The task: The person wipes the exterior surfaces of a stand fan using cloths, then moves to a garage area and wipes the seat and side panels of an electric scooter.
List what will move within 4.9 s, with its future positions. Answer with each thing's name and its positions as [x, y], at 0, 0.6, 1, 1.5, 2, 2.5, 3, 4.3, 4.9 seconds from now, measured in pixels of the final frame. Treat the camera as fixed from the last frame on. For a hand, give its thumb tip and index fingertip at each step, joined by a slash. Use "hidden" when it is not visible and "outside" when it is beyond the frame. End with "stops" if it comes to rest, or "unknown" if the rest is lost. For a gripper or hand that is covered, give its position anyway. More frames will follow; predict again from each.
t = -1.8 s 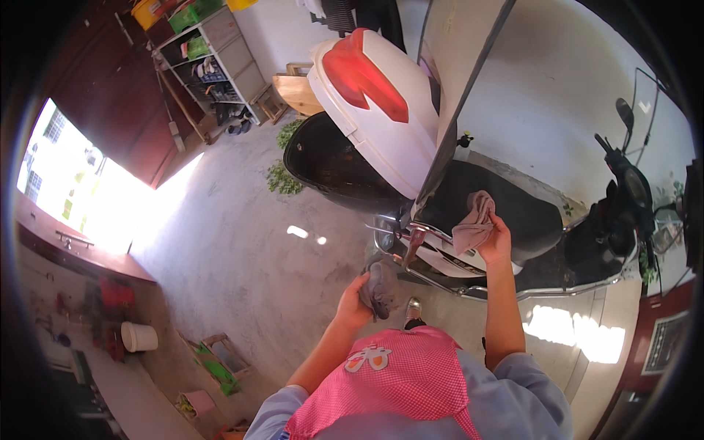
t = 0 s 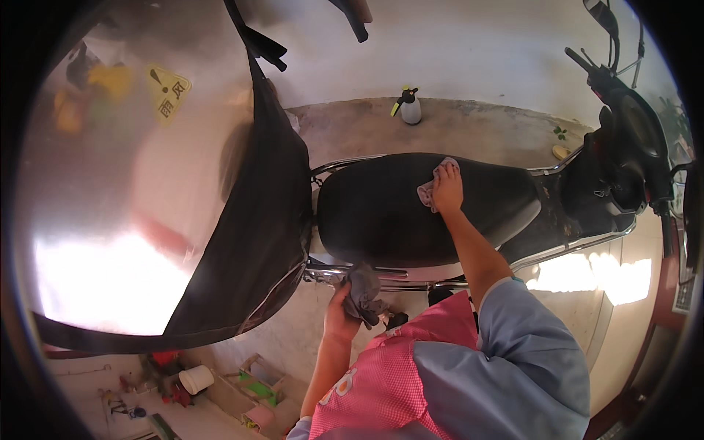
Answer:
pink cloth: [431, 189] [384, 185] [362, 199] [332, 220] [497, 202] [490, 193] [392, 170] [414, 230] [448, 234]
dark gray cloth: [363, 294] [364, 293] [350, 296] [348, 294] [357, 241] [359, 244] [359, 245] [349, 291] [362, 299]
left hand: [343, 283]/[354, 273] [344, 288]/[353, 277] [331, 293]/[341, 283] [332, 286]/[340, 276] [356, 244]/[345, 233] [360, 243]/[349, 231] [357, 246]/[348, 234] [348, 280]/[343, 269] [357, 291]/[354, 281]
right hand: [431, 182]/[431, 170] [385, 184]/[387, 167] [365, 190]/[359, 176] [347, 245]/[333, 231] [495, 204]/[496, 189] [492, 196]/[494, 178] [395, 184]/[391, 170] [426, 257]/[423, 237] [444, 259]/[445, 239]

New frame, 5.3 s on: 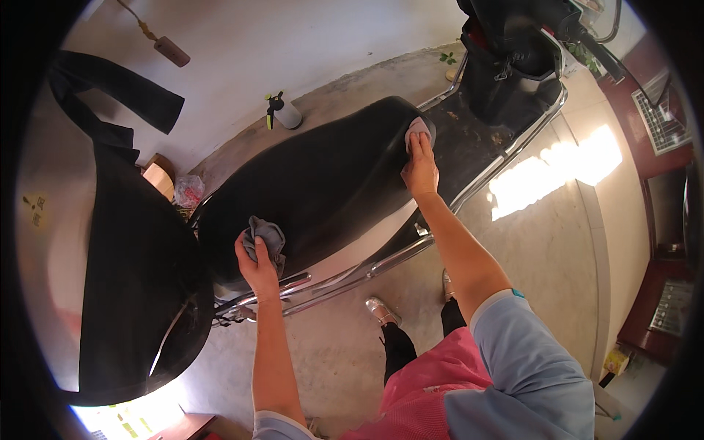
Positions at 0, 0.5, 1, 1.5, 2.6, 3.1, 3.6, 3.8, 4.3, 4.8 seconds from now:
pink cloth: [418, 134] [396, 108] [419, 145] [380, 187] [410, 176] [410, 166] [370, 234] [391, 222] [343, 256] [383, 220]
dark gray cloth: [266, 240] [268, 234] [266, 230] [257, 219] [241, 224] [238, 227] [252, 221] [256, 222] [264, 218] [267, 216]
left hand: [261, 239]/[250, 233] [261, 235]/[249, 232] [263, 230]/[250, 226] [255, 223]/[239, 220] [243, 225]/[223, 223] [239, 230]/[219, 227] [253, 223]/[235, 222] [257, 223]/[243, 222] [263, 218]/[251, 221] [267, 214]/[256, 220]
right hand: [412, 165]/[413, 139] [398, 121]/[395, 104] [428, 123]/[429, 112] [377, 212]/[375, 197] [410, 176]/[409, 164] [409, 156]/[406, 150] [378, 249]/[373, 235] [399, 227]/[393, 215] [359, 262]/[348, 259] [389, 233]/[377, 231]

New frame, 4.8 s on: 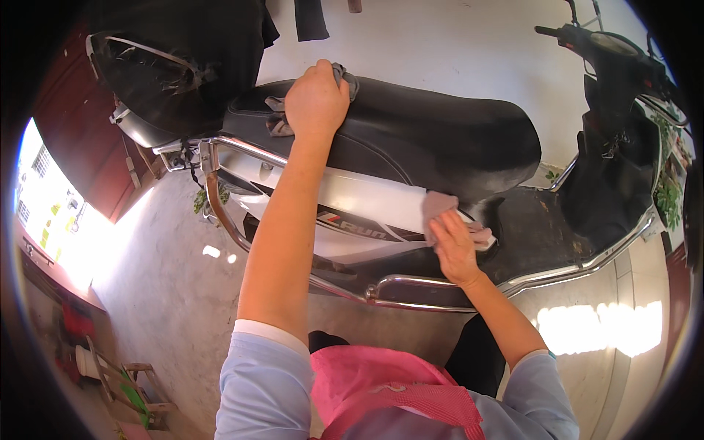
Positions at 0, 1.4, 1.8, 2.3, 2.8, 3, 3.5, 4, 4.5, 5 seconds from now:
pink cloth: [445, 214] [451, 145] [450, 142] [452, 143] [451, 142] [450, 143] [451, 142] [456, 138] [454, 139] [448, 137]
dark gray cloth: [339, 84] [288, 208] [259, 162] [303, 200] [248, 135] [246, 136] [321, 216] [330, 225] [273, 222] [349, 199]
left hand: [341, 80]/[325, 77] [291, 214]/[274, 195] [253, 153]/[241, 143] [308, 209]/[290, 186] [228, 122]/[217, 121] [227, 123]/[221, 125] [344, 226]/[312, 214] [353, 229]/[324, 223] [265, 214]/[265, 210] [373, 223]/[361, 198]
right hand: [439, 242]/[431, 220] [443, 105]/[434, 96] [445, 105]/[437, 96] [445, 105]/[437, 95] stops

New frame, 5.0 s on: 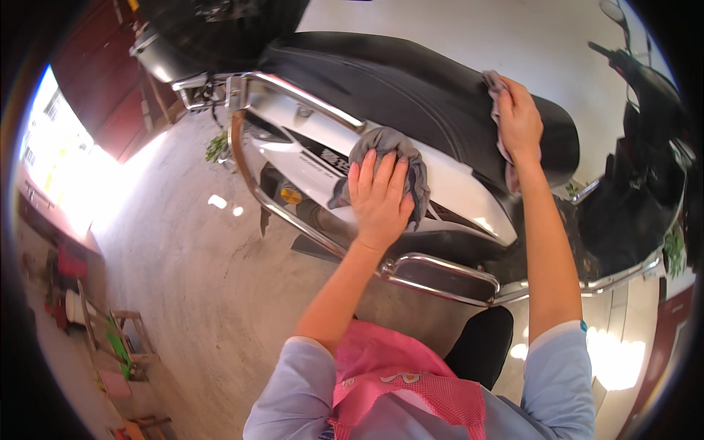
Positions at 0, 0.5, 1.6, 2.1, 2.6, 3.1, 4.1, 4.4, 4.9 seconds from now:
dark gray cloth: [387, 165] [466, 214] [371, 225] [363, 249] [316, 235] [292, 212] [231, 139] [228, 89] [236, 155]
left hand: [408, 195]/[401, 166] [475, 238]/[493, 226] [392, 222]/[350, 217] [374, 259]/[357, 246] [334, 245]/[307, 233] [301, 220]/[274, 211] [237, 161]/[235, 136] [239, 112]/[239, 80] [229, 160]/[231, 146]

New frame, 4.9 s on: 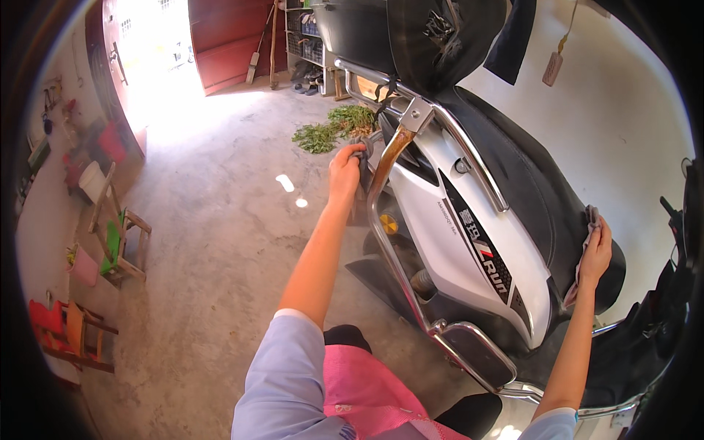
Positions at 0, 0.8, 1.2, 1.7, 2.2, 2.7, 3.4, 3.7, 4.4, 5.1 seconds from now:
pink cloth: [583, 251] [584, 250] [580, 253] [485, 320] [463, 349] [487, 379] [500, 359] [496, 361] [494, 361] [466, 394]
dark gray cloth: [362, 159] [402, 302] [406, 329] [420, 308] [413, 307] [429, 311] [450, 345] [451, 345] [449, 351] hidden
folding scooter footrest: [479, 354] [479, 354] [479, 354] [479, 354] [479, 354] [479, 354] [477, 351] [477, 350] [475, 351] [462, 366]
left hand: [354, 159]/[361, 148] [399, 286]/[392, 266] [400, 323]/[395, 308] [411, 309]/[419, 296] [406, 304]/[415, 291] [420, 312]/[429, 301] [454, 340]/[467, 322] [456, 339]/[466, 323] [454, 343]/[467, 326] [426, 364]/[443, 354]
right hand: [599, 229]/[600, 218] [601, 226]/[602, 213] [597, 226]/[599, 216] [489, 340]/[491, 327] [449, 359]/[448, 342] [488, 395]/[491, 382] [494, 371]/[511, 357] [490, 373]/[508, 360] [492, 376]/[509, 357] [472, 396]/[479, 391]

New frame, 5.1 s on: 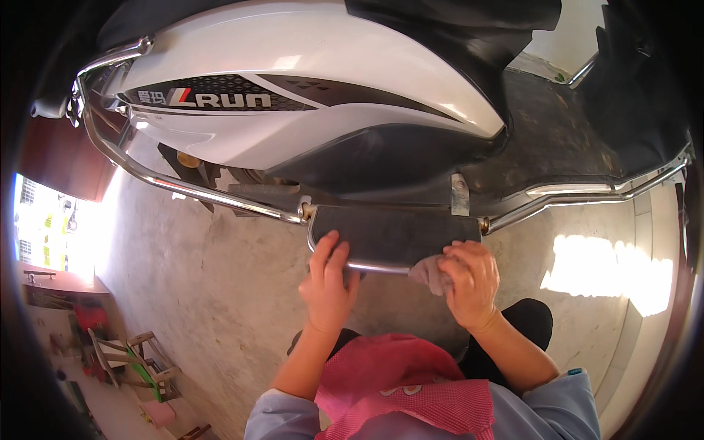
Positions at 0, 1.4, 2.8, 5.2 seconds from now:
pink cloth: [430, 274] [437, 246] [426, 237] [340, 184]
left hand: [349, 265]/[344, 244] [368, 374]/[369, 374] [372, 370]/[374, 368] [238, 240]/[239, 226]
right hand: [447, 270]/[446, 259] [459, 254]/[444, 236] [441, 242]/[430, 227] [367, 197]/[351, 189]

